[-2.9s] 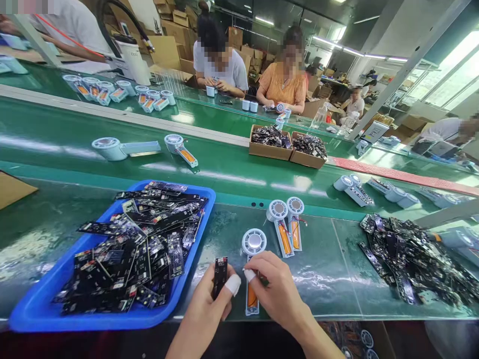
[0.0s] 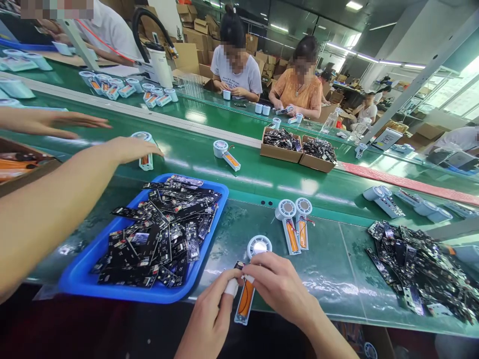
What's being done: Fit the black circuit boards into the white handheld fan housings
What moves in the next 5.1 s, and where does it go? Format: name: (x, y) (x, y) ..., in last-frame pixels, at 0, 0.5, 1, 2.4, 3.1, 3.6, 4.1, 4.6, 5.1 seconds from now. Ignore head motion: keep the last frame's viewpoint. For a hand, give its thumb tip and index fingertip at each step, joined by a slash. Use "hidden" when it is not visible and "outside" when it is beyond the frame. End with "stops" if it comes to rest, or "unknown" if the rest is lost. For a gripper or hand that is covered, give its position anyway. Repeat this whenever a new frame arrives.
black circuit board: (237, 269) (238, 270) (241, 275) (227, 284) (227, 285) (241, 281) (228, 294) (241, 288) (273, 325)
left hand: (230, 285)/(242, 278) (235, 278)/(240, 273) (233, 288)/(241, 270) (227, 288)/(239, 266) (226, 286)/(231, 266) (232, 292)/(241, 276) (231, 290)/(244, 278) (234, 294)/(251, 280) (256, 287)/(258, 275)
right hand: (252, 271)/(241, 275) (254, 273)/(243, 277) (258, 268)/(248, 277) (263, 284)/(248, 286) (254, 274)/(246, 278) (253, 273)/(244, 278) (251, 274)/(241, 277) (251, 279)/(242, 282) (255, 296)/(255, 288)

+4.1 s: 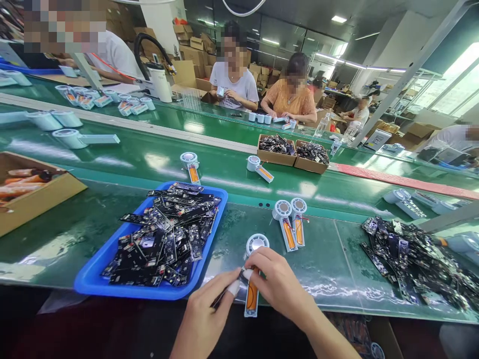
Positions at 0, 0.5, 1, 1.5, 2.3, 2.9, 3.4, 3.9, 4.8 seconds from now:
black circuit board: (229, 287) (241, 281) (271, 310) (286, 313) (280, 276) (258, 294) (261, 286) (263, 289) (264, 290)
white handheld fan housing: (254, 267) (255, 267) (253, 264) (254, 280) (249, 271) (247, 276) (249, 267) (249, 266) (252, 271)
left hand: (232, 283)/(244, 273) (235, 287)/(250, 274) (255, 281)/(258, 271) (256, 281)/(258, 266) (248, 275)/(246, 263) (246, 273)/(249, 260) (250, 275)/(248, 262) (252, 272)/(250, 263) (257, 270)/(260, 260)
right hand: (250, 269)/(241, 272) (251, 273)/(242, 276) (254, 286)/(254, 279) (270, 288)/(263, 288) (277, 275)/(271, 271) (255, 291)/(266, 323) (259, 290)/(255, 297) (263, 303)/(261, 276) (275, 303)/(266, 279)

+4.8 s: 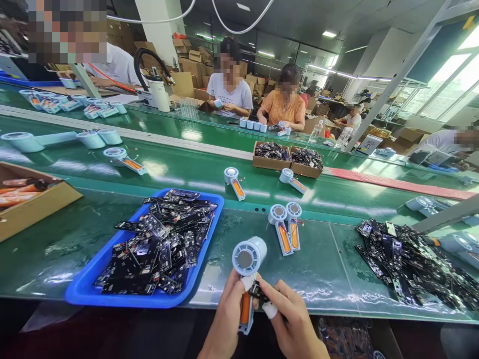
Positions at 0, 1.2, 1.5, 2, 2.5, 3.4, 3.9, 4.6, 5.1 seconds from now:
black circuit board: (259, 294) (266, 290) (265, 284) (250, 285) (240, 287) (247, 264) (243, 258) stops
white handheld fan housing: (247, 276) (249, 268) (251, 268) (247, 263) (237, 264) (244, 249) (240, 245) stops
black circuit board: hidden hidden hidden hidden hidden hidden (143, 201) (189, 240) (214, 261)
white handheld fan housing: (234, 182) (234, 182) (234, 182) (234, 182) (234, 182) (234, 182) (234, 182) (181, 156) (245, 154)
white handheld fan housing: (123, 159) (123, 159) (123, 159) (123, 159) (123, 159) (123, 159) (123, 159) (149, 150) (227, 152)
left hand: (252, 274)/(255, 265) (247, 273)/(248, 264) (246, 271)/(248, 260) (242, 268)/(241, 257) (235, 266)/(234, 255) (185, 231)/(191, 220) (147, 194)/(153, 194) unknown
right hand: (270, 308)/(261, 282) (268, 295)/(263, 269) (268, 294)/(265, 266) (256, 304)/(246, 262) (251, 305)/(241, 261) (260, 274)/(250, 256) (289, 196)/(286, 198) (181, 170)/(188, 168) (247, 170)/(253, 173)

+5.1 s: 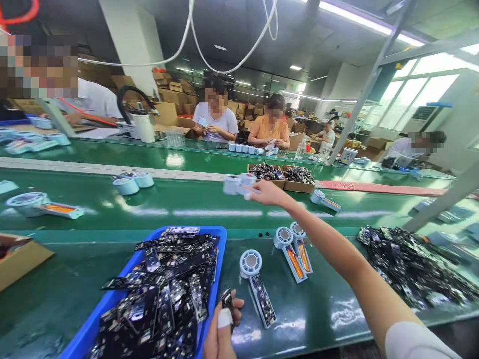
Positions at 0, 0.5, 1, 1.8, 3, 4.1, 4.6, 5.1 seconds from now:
black circuit board: (227, 306) (276, 310) (255, 314) (272, 316) (266, 315) (266, 317) (275, 311) (274, 312)
white handheld fan housing: (288, 251) (288, 251) (279, 277) (290, 310) (289, 306) stops
white handheld fan housing: (248, 183) (338, 243) (332, 246) stops
white handheld fan housing: (234, 185) (322, 244) stops
left hand: (225, 306)/(236, 298) (286, 305)/(276, 298) (261, 322)/(257, 308) (283, 306)/(285, 313) (276, 314)/(274, 321) (273, 314)/(276, 331) (276, 327)/(276, 314) (268, 326)/(278, 313)
right hand: (247, 196)/(253, 199) (323, 260)/(322, 247) (289, 295)/(282, 287) (298, 299)/(287, 287) (290, 311)/(279, 317) (291, 305)/(281, 311) (281, 310)/(280, 322) (284, 306)/(282, 314)

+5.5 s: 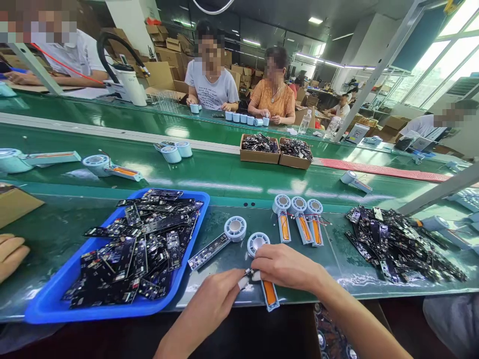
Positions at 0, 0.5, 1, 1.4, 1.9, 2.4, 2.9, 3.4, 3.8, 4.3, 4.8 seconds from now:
left hand: (238, 280)/(245, 293) (243, 280)/(249, 291) (228, 289)/(250, 263) (233, 287)/(252, 278) (231, 284)/(245, 283) (236, 283)/(248, 279) (240, 280)/(246, 269) (243, 281)/(249, 274) stops
right hand: (256, 270)/(256, 274) (264, 269)/(257, 261) (278, 261)/(267, 262) (263, 257)/(256, 261) (278, 265)/(260, 258) (252, 270)/(246, 251) (247, 272)/(246, 276) (255, 276)/(243, 266) (259, 272)/(248, 262) (262, 287)/(247, 292) (254, 272)/(248, 273)

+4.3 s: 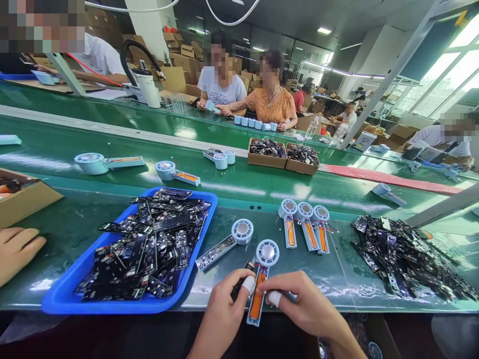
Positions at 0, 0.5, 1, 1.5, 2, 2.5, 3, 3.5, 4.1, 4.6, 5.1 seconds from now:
black circuit board: (243, 278) (245, 276) (244, 278) (246, 278) (244, 284) (246, 285) (244, 281) (249, 282) (244, 283) (252, 274) (255, 271)
left hand: (251, 279)/(257, 279) (251, 283)/(256, 282) (251, 280)/(255, 280) (251, 283)/(256, 284) (246, 285)/(250, 271) (247, 288)/(255, 274) (242, 284)/(253, 271) (239, 294)/(257, 273) (243, 286)/(252, 269) (244, 288)/(254, 273) (250, 293)/(258, 273)
right hand: (269, 293)/(254, 297) (262, 277)/(255, 278) (261, 282)/(250, 280) (262, 279)/(254, 282) (263, 273)/(256, 277) (265, 273)/(255, 278) (260, 276)/(252, 274) (268, 280)/(259, 279) (262, 275)/(260, 278) (264, 273)/(258, 280) (267, 278)/(261, 285)

